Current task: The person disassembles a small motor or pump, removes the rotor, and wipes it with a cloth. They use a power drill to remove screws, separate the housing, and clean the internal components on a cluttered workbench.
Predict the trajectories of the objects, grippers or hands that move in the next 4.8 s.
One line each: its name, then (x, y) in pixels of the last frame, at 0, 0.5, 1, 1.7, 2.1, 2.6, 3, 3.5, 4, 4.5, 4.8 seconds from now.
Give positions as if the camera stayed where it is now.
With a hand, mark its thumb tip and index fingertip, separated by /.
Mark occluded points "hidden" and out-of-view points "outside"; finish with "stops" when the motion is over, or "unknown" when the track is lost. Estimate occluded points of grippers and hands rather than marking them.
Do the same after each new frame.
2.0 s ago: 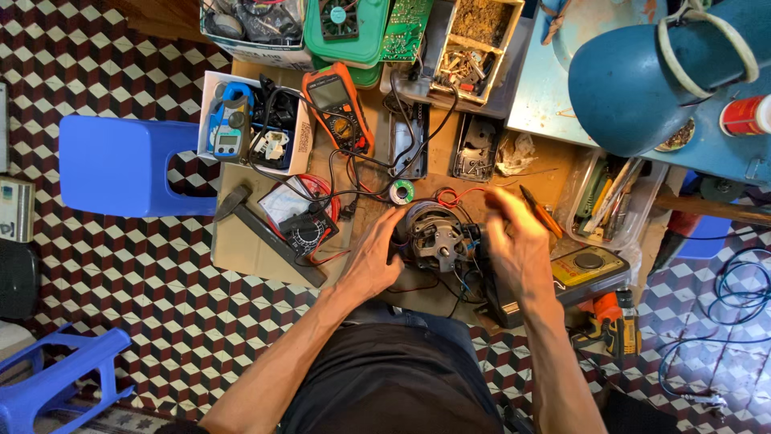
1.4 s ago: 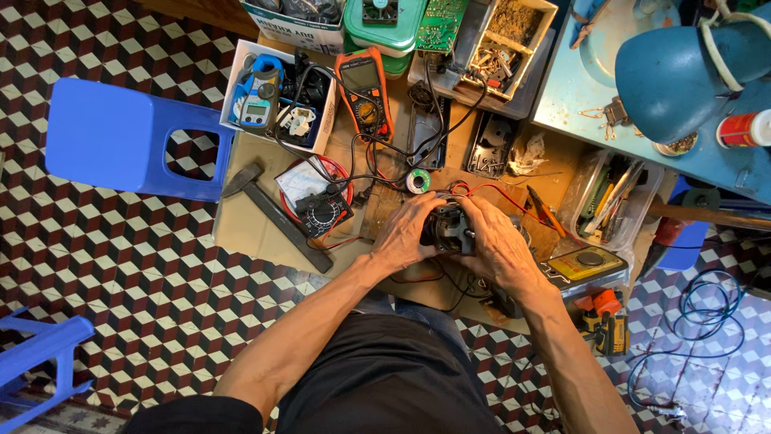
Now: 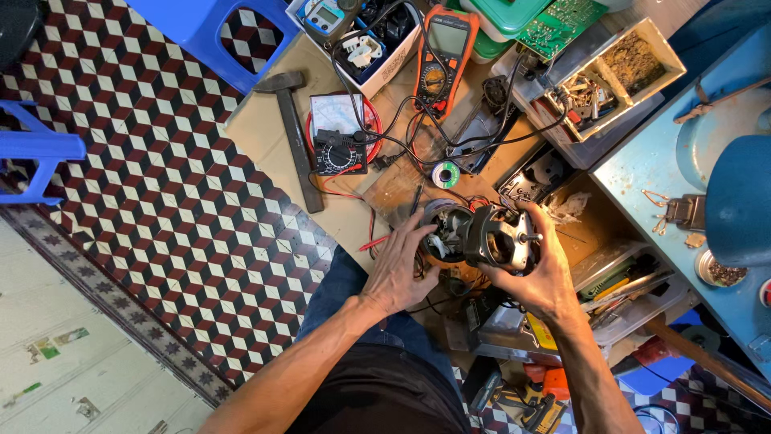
metal fan motor with attached black stand: (501, 239) (522, 260) (529, 240) (466, 234) (461, 231) (459, 233) (453, 234) (450, 232) (448, 237) stops
crumpled white cloth: (566, 209) (566, 209) (566, 209) (566, 209) (566, 209) (566, 209) (566, 209) (566, 209) (566, 209) (565, 217) (540, 322)
left hand: (433, 271)/(430, 226) (445, 245)/(444, 237) (469, 269)/(473, 255) (449, 275)/(458, 276) (451, 263)/(449, 261) (433, 257)/(447, 262) (418, 228)/(412, 214) (425, 232)/(411, 206) (419, 237)/(410, 211) (393, 210)/(402, 196) (453, 234)/(470, 208)
right hand: (485, 269)/(523, 204) (496, 285)/(552, 223) (528, 267)/(552, 200) (484, 224)/(473, 211) (471, 222)/(462, 197) (470, 223)/(460, 215) (460, 236)/(469, 203) (443, 248)/(451, 216) (546, 241)/(520, 228) (568, 215)/(567, 216) (533, 336)/(544, 335)

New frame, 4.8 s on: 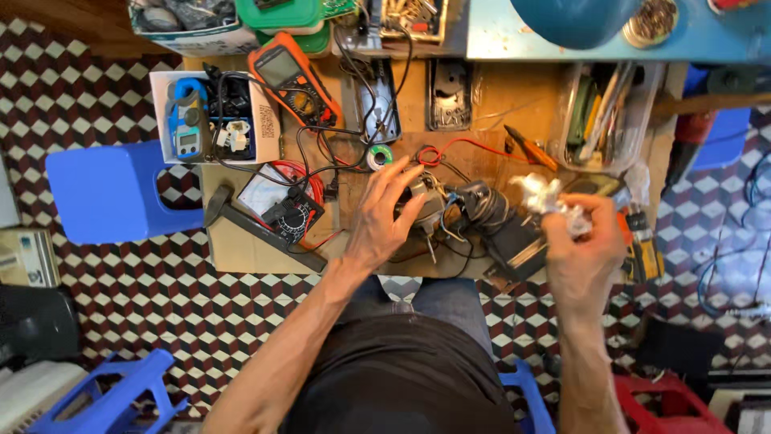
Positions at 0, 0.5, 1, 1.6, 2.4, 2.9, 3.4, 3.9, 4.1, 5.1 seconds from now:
metal fan motor with attached black stand: (426, 205) (434, 190) (425, 187) (426, 186) (436, 190) (438, 193) (439, 192) (442, 191) (445, 188) (439, 190)
crumpled white cloth: (548, 200) (432, 230) (438, 223) (436, 221) (454, 226) (461, 225) (481, 238) (458, 230) (454, 225) (443, 230)
left hand: (422, 197)/(416, 166) (445, 186)/(443, 159) (441, 182)/(441, 157) (443, 178)/(441, 154) (446, 179)/(436, 152) stops
right hand: (555, 215)/(564, 206) (427, 236)/(440, 223) (429, 225)/(434, 219) (428, 222)/(435, 214) (461, 215)/(445, 210) (458, 217)/(455, 210) (482, 232)/(489, 220) (453, 227)/(462, 221) (443, 230)/(461, 218) (432, 232)/(430, 230)

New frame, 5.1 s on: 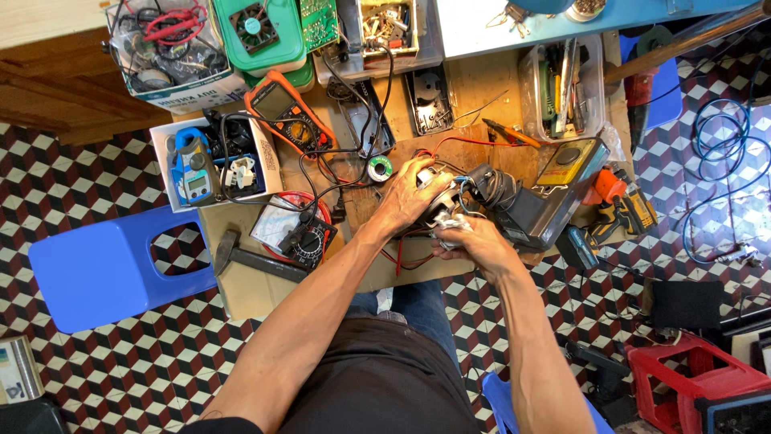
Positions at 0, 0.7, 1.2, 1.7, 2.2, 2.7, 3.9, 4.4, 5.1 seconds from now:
metal fan motor with attached black stand: (436, 193) (429, 197) (430, 202) (422, 202) (417, 205) (425, 198) (419, 196) (417, 200) (414, 200)
crumpled white cloth: (451, 227) (473, 234) (482, 97) (477, 70) stops
left hand: (447, 179)/(430, 158) (436, 180)/(422, 159) (422, 180)/(404, 156) (407, 217)/(413, 225) (408, 218)/(401, 223) (419, 188)/(424, 186) (411, 186)/(411, 184) (409, 192)/(409, 192) (416, 197)/(404, 193)
right hand: (441, 230)/(438, 231) (473, 233)/(468, 232) (500, 132)/(512, 104) (466, 209)/(472, 170) (466, 207)/(473, 169) (473, 202)/(480, 167) (465, 203)/(469, 172) (452, 197)/(465, 158) (454, 191)/(460, 160)

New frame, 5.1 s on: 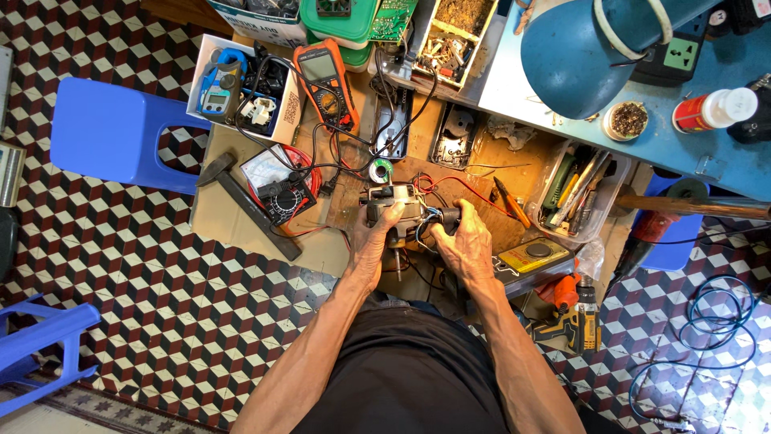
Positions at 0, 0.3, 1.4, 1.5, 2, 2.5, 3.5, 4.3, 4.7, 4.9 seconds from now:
left hand: (396, 210)/(392, 203) (395, 204)/(389, 205) (393, 209)/(387, 203) (393, 211)/(388, 203) (392, 223)/(384, 198) (398, 210)/(393, 203) (432, 223)/(435, 216) stops
right hand: (438, 225)/(459, 202) (435, 224)/(455, 201) (440, 223)/(462, 198) (442, 224)/(464, 199) (441, 226)/(464, 201) (446, 224)/(468, 204) (433, 231)/(470, 205) (435, 227)/(470, 216) stops

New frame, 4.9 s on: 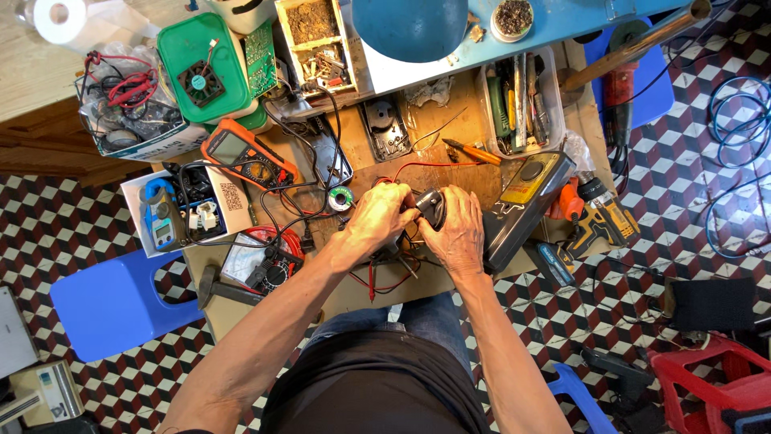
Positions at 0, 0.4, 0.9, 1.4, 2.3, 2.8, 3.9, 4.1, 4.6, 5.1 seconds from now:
yellow and black cordless drill: (601, 219) (601, 219) (601, 219) (601, 219) (601, 219) (601, 219) (601, 219) (600, 222) (631, 224) (755, 216)
left hand: (416, 213)/(409, 206) (413, 193)/(416, 190) (406, 190)/(412, 189) (405, 186)/(412, 185) (407, 187)/(417, 180) (410, 185)/(418, 179) (399, 168)/(403, 157) (363, 194)/(367, 180) (450, 248)/(440, 235) (443, 225)/(428, 215)
right hand: (420, 220)/(445, 187) (439, 207)/(447, 196) (434, 203)/(441, 201) (436, 203)/(440, 194) (436, 199)/(444, 196) (441, 204)/(442, 194) (616, 239)/(596, 246) (583, 225)/(583, 231) (584, 220)/(595, 209) (678, 210)/(680, 193)

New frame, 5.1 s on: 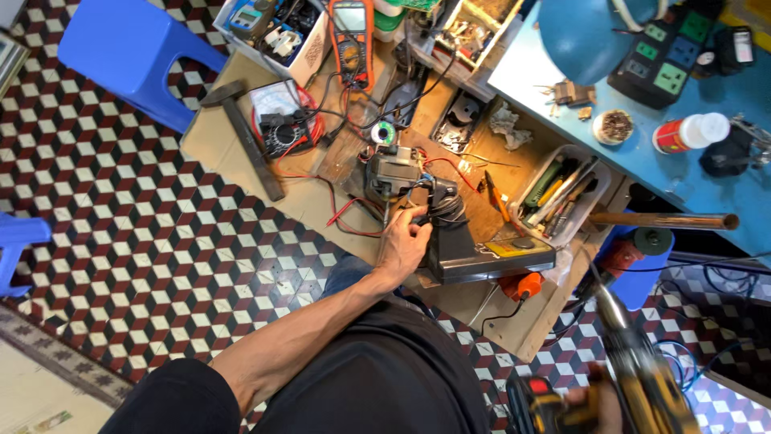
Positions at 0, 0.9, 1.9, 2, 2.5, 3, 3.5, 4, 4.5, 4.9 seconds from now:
yellow and black cordless drill: (638, 386) (536, 256) (543, 252) (545, 255) (539, 233) (535, 219) (579, 267) (576, 392) (533, 329) (537, 322)
left hand: (426, 226)/(423, 211) (452, 220)/(437, 209) (459, 228)/(444, 204) (460, 229)/(446, 206) (459, 230)/(446, 207) (460, 231)/(452, 204) (455, 228)/(438, 199) (414, 241)/(400, 197) (349, 186)/(334, 161) (386, 173)/(377, 159)
right hand: (587, 358)/(597, 351) (515, 279)/(526, 264) (520, 279)/(532, 268) (522, 280)/(532, 270) (515, 266)/(525, 248) (511, 251)/(519, 247) (546, 280)/(549, 275) (604, 383)/(581, 353) (517, 304)/(504, 310) (458, 246)/(486, 241)

